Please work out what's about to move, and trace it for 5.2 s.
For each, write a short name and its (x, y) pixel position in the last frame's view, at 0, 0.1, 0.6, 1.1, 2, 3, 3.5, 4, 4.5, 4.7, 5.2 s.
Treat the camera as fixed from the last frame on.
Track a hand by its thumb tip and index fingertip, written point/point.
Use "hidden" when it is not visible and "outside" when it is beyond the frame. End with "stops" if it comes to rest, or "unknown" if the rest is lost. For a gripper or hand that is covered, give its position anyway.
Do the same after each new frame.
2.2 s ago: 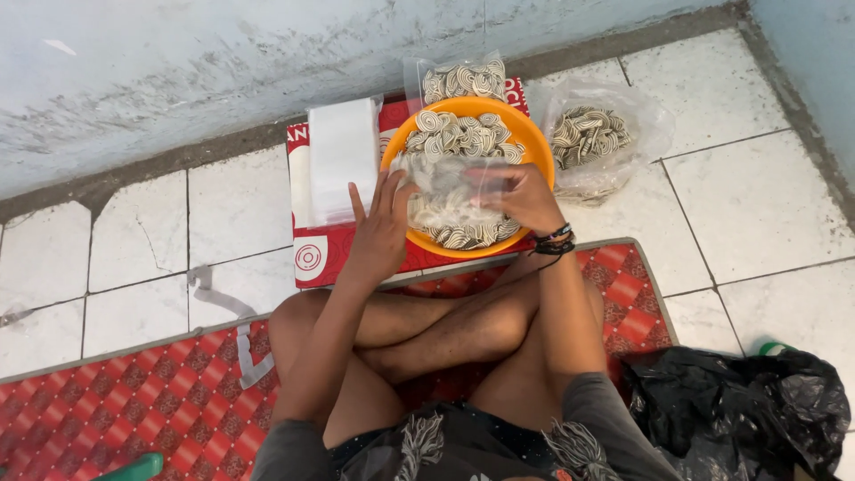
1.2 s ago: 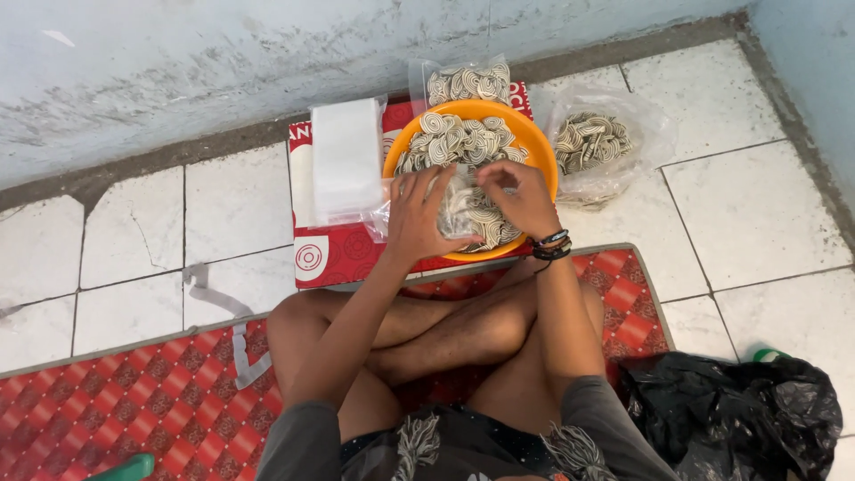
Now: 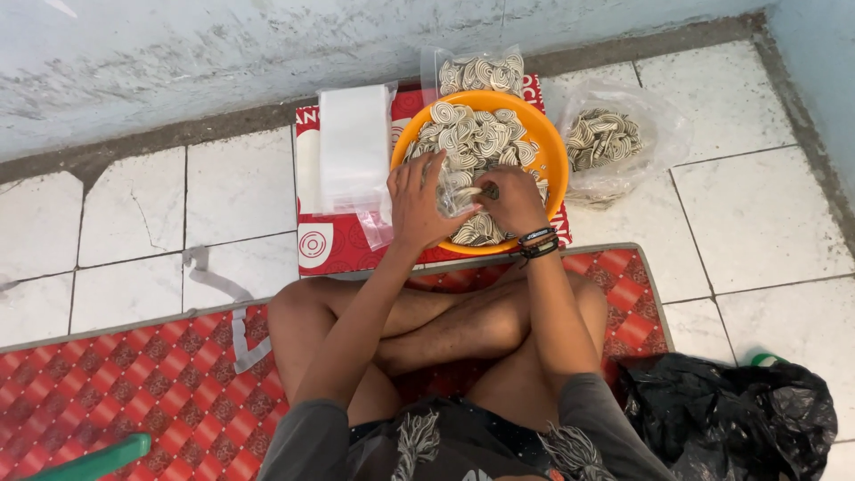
clear plastic bag: (419, 208) (419, 209) (417, 204) (417, 206) (419, 205) (428, 183) (422, 160) (415, 168) (422, 133) (429, 119) (481, 163)
spiral-striped cracker: (470, 191) (469, 193) (481, 170) (472, 177) (452, 186) (444, 181) (438, 177) (437, 173) (444, 163) (436, 159) hidden
left hand: (478, 209)/(445, 150) (476, 209)/(445, 151) (477, 206)/(449, 155) (480, 206)/(448, 156) (478, 206)/(452, 157) (487, 192)/(461, 143) (419, 142)/(434, 110) (355, 127)/(402, 116) (436, 171)/(429, 112) (438, 177)/(443, 128) (475, 203)/(453, 134)
right hand: (477, 197)/(478, 187) (477, 195)/(478, 189) (492, 171)/(496, 166) (490, 181)/(488, 171) (481, 182)/(464, 174) (543, 184)/(481, 164) (467, 184)/(475, 152) (466, 178)/(463, 171) (467, 174)/(463, 167) (457, 194)/(459, 153) (543, 145)/(526, 136)

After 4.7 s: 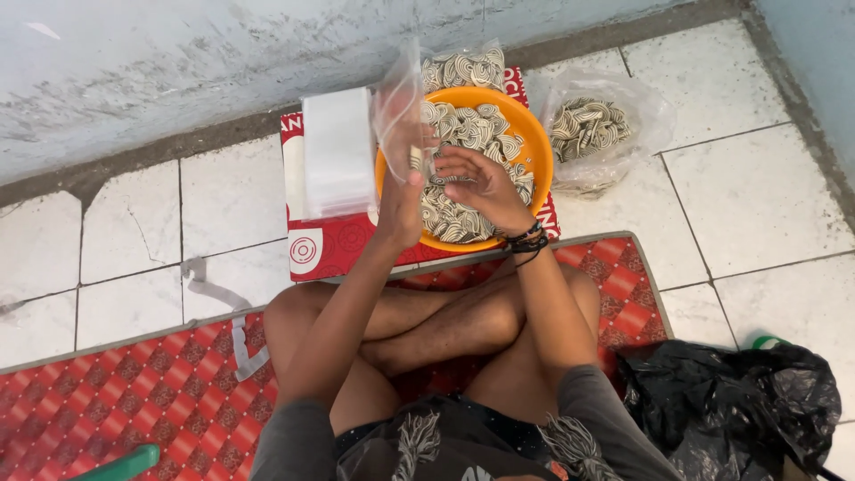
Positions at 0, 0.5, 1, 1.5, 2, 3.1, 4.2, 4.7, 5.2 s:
clear plastic bag: (405, 118) (465, 158) (455, 168) (447, 173) (442, 153) (435, 155) (451, 152) (450, 165) (455, 158)
spiral-striped cracker: (415, 158) hidden hidden hidden (401, 149) (398, 145) (415, 156) (418, 168) (427, 182)
left hand: (417, 176)/(421, 126) (462, 199)/(434, 131) (447, 204)/(450, 145) (433, 199)/(440, 148) (409, 181)/(370, 133) (382, 151)/(367, 146) (382, 159)/(387, 159) (386, 168)/(393, 172) (406, 180)/(405, 183)
right hand: (442, 191)/(442, 149) (526, 136)/(510, 128) (502, 158)/(501, 150) (482, 173)/(479, 161) (480, 185)/(482, 147) (471, 189)/(471, 153) (507, 167)/(499, 149) (491, 185)/(498, 156) (494, 171)/(501, 140)

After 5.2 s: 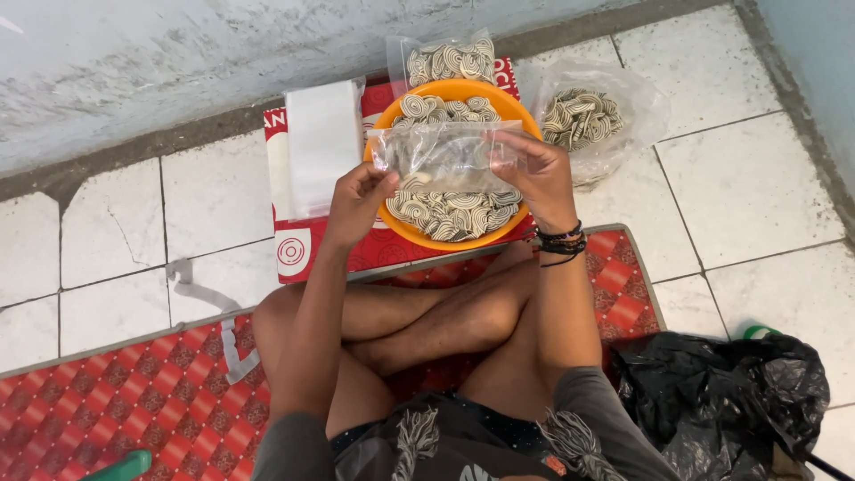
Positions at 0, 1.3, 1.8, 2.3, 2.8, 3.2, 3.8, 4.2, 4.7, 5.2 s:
clear plastic bag: (445, 155) (416, 190) (401, 204) (401, 195) stops
spiral-striped cracker: (417, 180) hidden (364, 225) (371, 217) stops
spiral-striped cracker: hidden hidden hidden hidden (474, 165) (470, 162) (478, 161) (466, 165) (454, 168) (452, 164)
left hand: (394, 179)/(394, 182) (477, 207)/(451, 149) (457, 209)/(419, 158) (462, 189)/(429, 145) stops
right hand: (484, 168)/(491, 136) (456, 182)/(450, 162) (457, 188)/(455, 163) (471, 181)/(462, 168) (483, 160)/(478, 150) (484, 160)/(477, 144) (483, 157)/(477, 149) (472, 156)/(474, 144) (463, 158)/(467, 155) (465, 155)/(467, 146)

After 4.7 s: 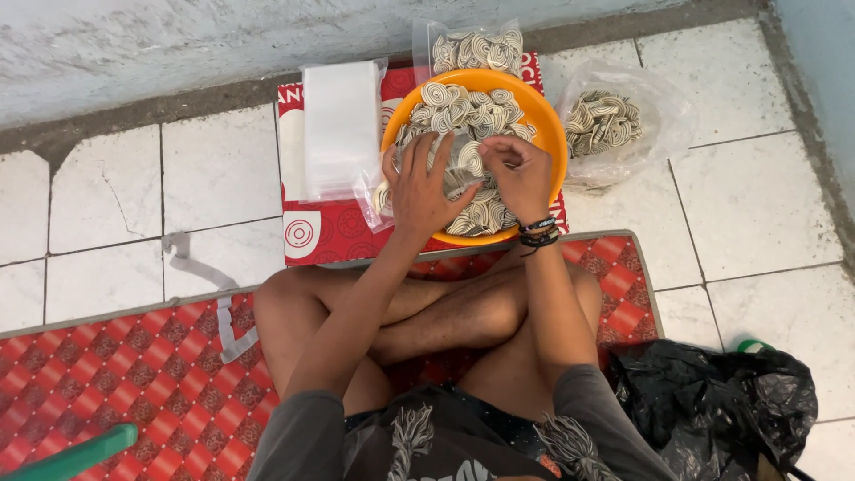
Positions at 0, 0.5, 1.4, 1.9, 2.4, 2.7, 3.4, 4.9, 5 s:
right hand: (482, 148)/(486, 145) (485, 146)/(488, 136) (487, 153)/(473, 194) (501, 140)/(459, 156) (502, 141)/(504, 136) (494, 169)/(490, 138) (513, 152)/(511, 135) (518, 141)/(528, 124) (515, 143)/(531, 125)

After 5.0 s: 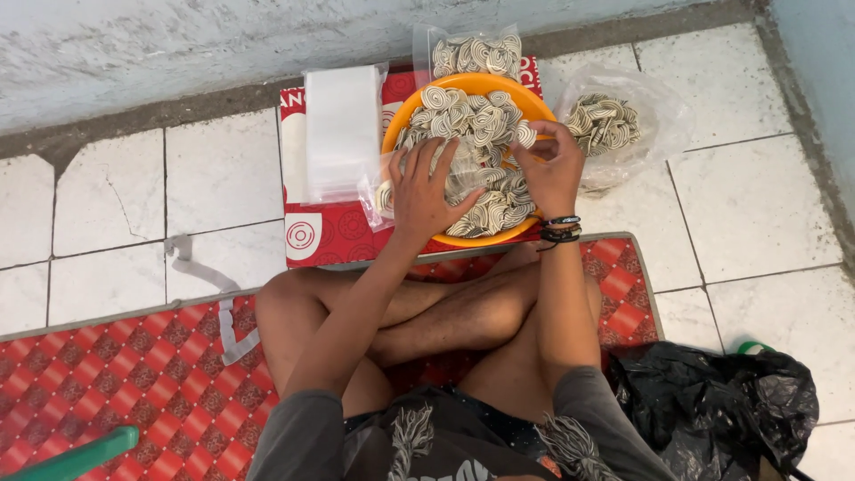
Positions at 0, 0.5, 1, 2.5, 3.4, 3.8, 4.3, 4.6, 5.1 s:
spiral-striped cracker: (525, 134) (484, 158) (475, 160) hidden hidden hidden hidden hidden hidden
right hand: (515, 145)/(531, 127) (487, 163)/(495, 139) (483, 161)/(488, 145) (479, 164)/(454, 181) (469, 161)/(456, 201) (475, 161)/(457, 193) (484, 154)/(453, 175) (511, 147)/(504, 147) (489, 184)/(494, 158)

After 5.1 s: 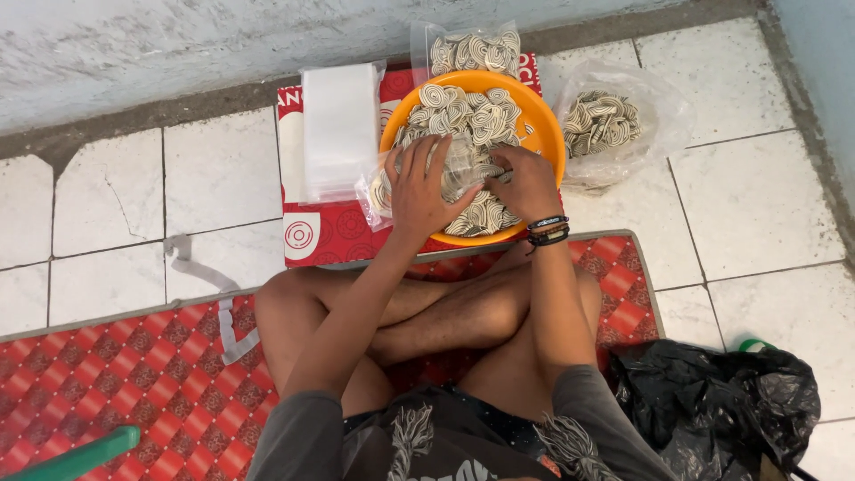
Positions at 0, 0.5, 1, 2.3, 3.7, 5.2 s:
clear plastic bag: (417, 179) (416, 179) (416, 179) (417, 179) (418, 182) (509, 94)
left hand: (479, 182)/(451, 135) (478, 181)/(450, 135) (480, 182)/(450, 135) (479, 184)/(452, 138) (479, 188)/(455, 143) (393, 119)/(403, 144)
right hand: (488, 181)/(493, 155) (497, 153)/(502, 133) (498, 150)/(507, 137) (488, 150)/(471, 158) (474, 161)/(450, 189) (484, 166)/(486, 116)

